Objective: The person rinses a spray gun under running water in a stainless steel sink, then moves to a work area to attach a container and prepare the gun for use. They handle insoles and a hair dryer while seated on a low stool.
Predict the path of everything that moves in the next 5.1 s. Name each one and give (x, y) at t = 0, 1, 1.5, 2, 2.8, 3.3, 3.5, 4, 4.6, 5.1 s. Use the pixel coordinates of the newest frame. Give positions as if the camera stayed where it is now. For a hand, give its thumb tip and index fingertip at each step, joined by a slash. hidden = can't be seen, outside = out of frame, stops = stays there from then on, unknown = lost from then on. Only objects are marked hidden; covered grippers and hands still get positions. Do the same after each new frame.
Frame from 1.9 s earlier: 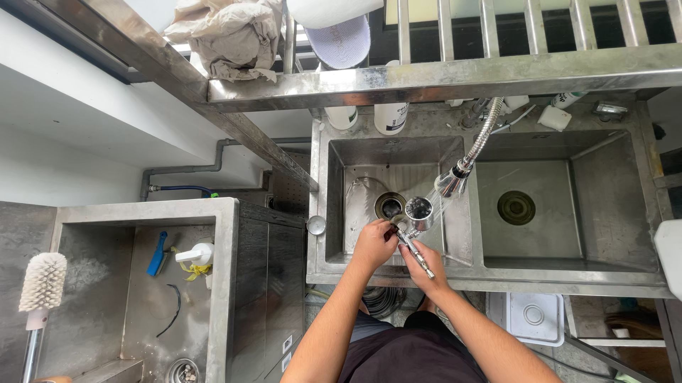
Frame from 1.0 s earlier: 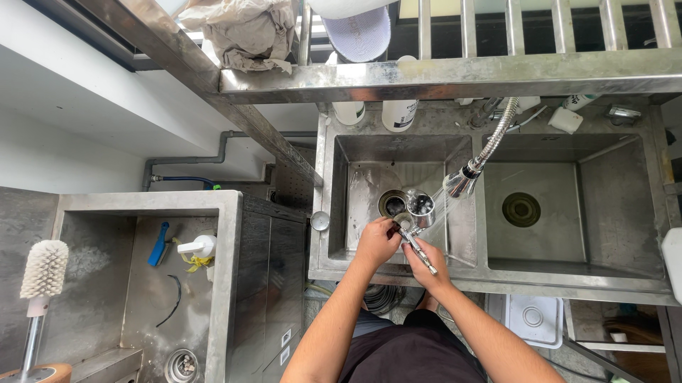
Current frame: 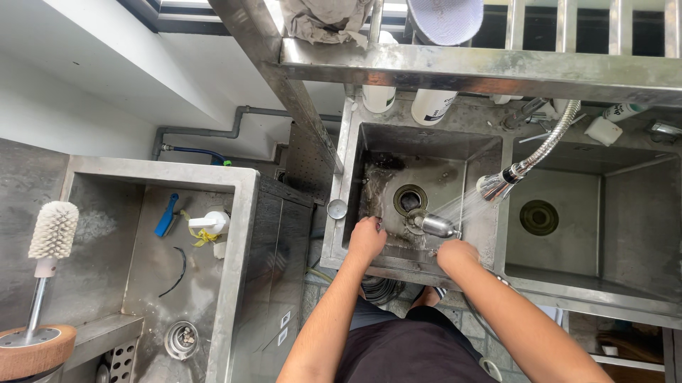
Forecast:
chrome spray gun with metal cup: (445, 231) (451, 228) (452, 229) (453, 229) (439, 234) (433, 232) stops
left hand: (383, 229)/(380, 219) (411, 237)/(411, 226) (410, 238)/(410, 226) (410, 237)/(410, 226) (407, 231)/(402, 210) (412, 236)/(411, 226) (415, 236)/(414, 231) (415, 237)/(414, 230) (410, 232)/(413, 229) (411, 233)/(411, 230)
right hand: (452, 265)/(450, 257) (435, 239)/(437, 250) (435, 239)/(435, 249) (436, 238)/(437, 249) (423, 245)/(422, 247) stops

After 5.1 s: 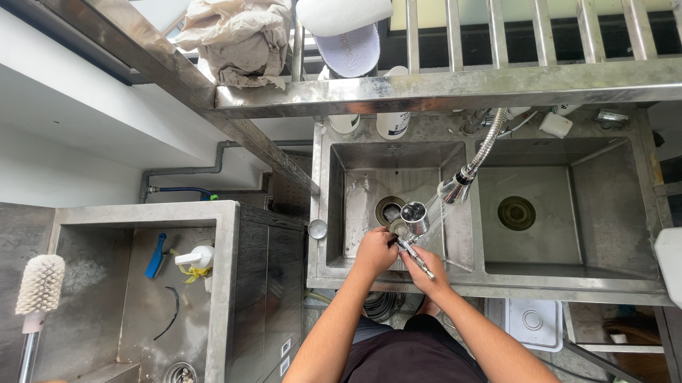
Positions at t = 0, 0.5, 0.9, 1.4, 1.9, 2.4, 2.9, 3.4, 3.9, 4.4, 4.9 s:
chrome spray gun with metal cup: (411, 237) (411, 236) (400, 221) (424, 235) (433, 232) (437, 234) (438, 234) (437, 235) (437, 235) (437, 235) (422, 245)
left hand: (393, 244)/(393, 241) (394, 243)/(394, 240) (375, 248)/(368, 234) (369, 250)/(364, 236) (381, 251)/(376, 237) (387, 252)/(386, 242) (381, 254)/(380, 243) stops
right hand: (403, 254)/(404, 259) (402, 252)/(403, 256) (397, 249)/(404, 248) (429, 270)/(433, 259) (420, 253)/(429, 247) (419, 248)/(424, 259) (421, 248)/(425, 259) (420, 249)/(423, 259) (420, 249)/(423, 259) (421, 248)/(424, 259) (409, 261)/(411, 266)

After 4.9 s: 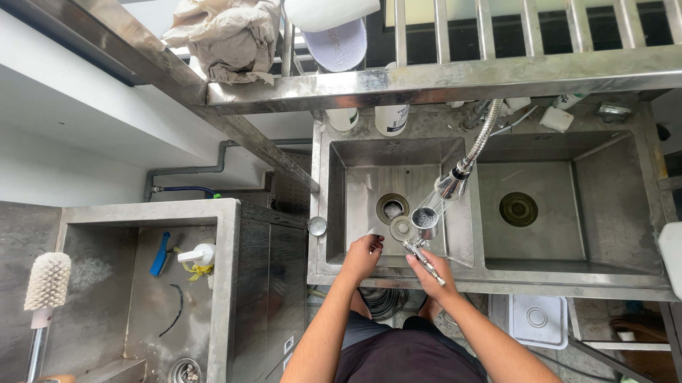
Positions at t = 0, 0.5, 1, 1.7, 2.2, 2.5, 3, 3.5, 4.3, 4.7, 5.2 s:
chrome spray gun with metal cup: (422, 242) (415, 244) (411, 241) (410, 239) (411, 239) (411, 239) (414, 240) (413, 240) (411, 243) (412, 234) (434, 232)
left hand: (380, 248)/(382, 238) (383, 239)/(384, 231) (394, 242)/(394, 237) (393, 241)/(394, 235) (394, 240)/(395, 235) (394, 240)/(395, 235) (394, 239)/(396, 234) (395, 240)/(396, 236) (394, 241)/(394, 236) (384, 241)/(384, 236) (374, 238)/(374, 233)
right hand: (409, 258)/(411, 263) (404, 258)/(408, 267) (402, 255)/(405, 262) (401, 254)/(403, 260) (401, 254)/(403, 261) (402, 254)/(403, 259) (404, 254)/(404, 258) (403, 255)/(404, 259) (400, 255)/(403, 261) (410, 256)/(415, 254) (441, 263)/(442, 262)

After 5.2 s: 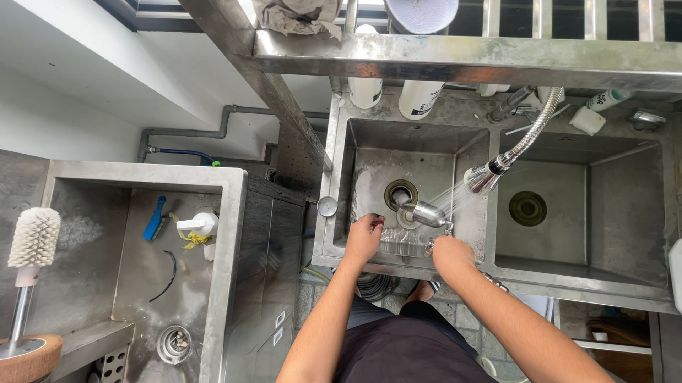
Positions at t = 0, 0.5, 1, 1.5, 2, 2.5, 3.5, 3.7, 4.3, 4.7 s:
chrome spray gun with metal cup: (441, 223) (437, 229) (441, 258) (462, 254) (479, 247) (469, 241) (441, 226) (448, 224) (445, 223) (441, 223)
left hand: (381, 223)/(382, 218) (388, 226)/(384, 207) (438, 255)/(434, 222) (438, 233)/(442, 223) (445, 193)/(452, 201) (439, 190)/(430, 207) (392, 214)/(396, 210) (394, 217)/(398, 221) (381, 227)/(382, 232) (380, 226)/(384, 231)
right hand: (445, 254)/(445, 253) (444, 254)/(443, 251) (427, 268)/(429, 257) (441, 262)/(443, 260) (458, 252)/(454, 256) (449, 249)/(447, 254) (424, 235)/(423, 243) (427, 232)/(428, 243) (425, 233)/(425, 243) (421, 233)/(422, 241)

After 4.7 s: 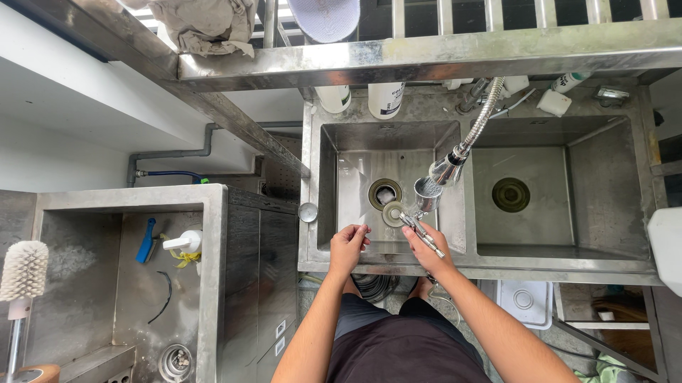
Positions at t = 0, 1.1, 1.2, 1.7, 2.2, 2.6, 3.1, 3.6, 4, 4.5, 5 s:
chrome spray gun with metal cup: (423, 218) (412, 225) (413, 225) (412, 223) (411, 223) (411, 222) (410, 222) (410, 221) (410, 221) (396, 217) (411, 208)
left hand: (365, 226)/(369, 231) (392, 225)/(395, 216) (393, 224)/(394, 217) (392, 222)/(393, 218) (391, 223)/(392, 217) (390, 222)/(391, 218) (390, 222)/(391, 217) (390, 222)/(391, 218) (390, 222)/(391, 217) (359, 206)/(364, 201) (329, 206)/(349, 205)
right hand: (404, 229)/(406, 238) (399, 237)/(405, 246) (399, 238)/(403, 247) (399, 235)/(402, 243) (399, 235)/(401, 244) (398, 235)/(401, 243) (399, 235)/(402, 244) (398, 235)/(401, 241) (398, 235)/(401, 242) (394, 240)/(401, 238) (421, 237)/(421, 232)

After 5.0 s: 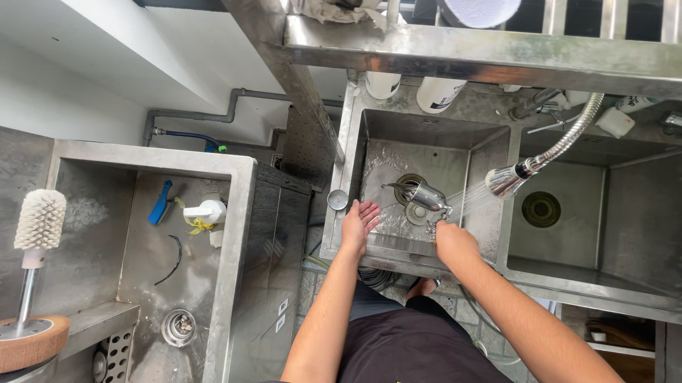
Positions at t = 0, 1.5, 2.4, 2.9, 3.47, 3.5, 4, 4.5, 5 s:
chrome spray gun with metal cup: (438, 209) (460, 222) (460, 221) (455, 223) (437, 226) stops
left hand: (355, 195)/(374, 196) (383, 211)/(389, 206) (381, 216)/(388, 210) (391, 222)/(393, 213) (416, 227)/(417, 220) stops
right hand: (445, 239)/(444, 234) (440, 232)/(439, 240) (440, 230)/(438, 240) (435, 233)/(435, 243) (423, 239)/(424, 243) stops

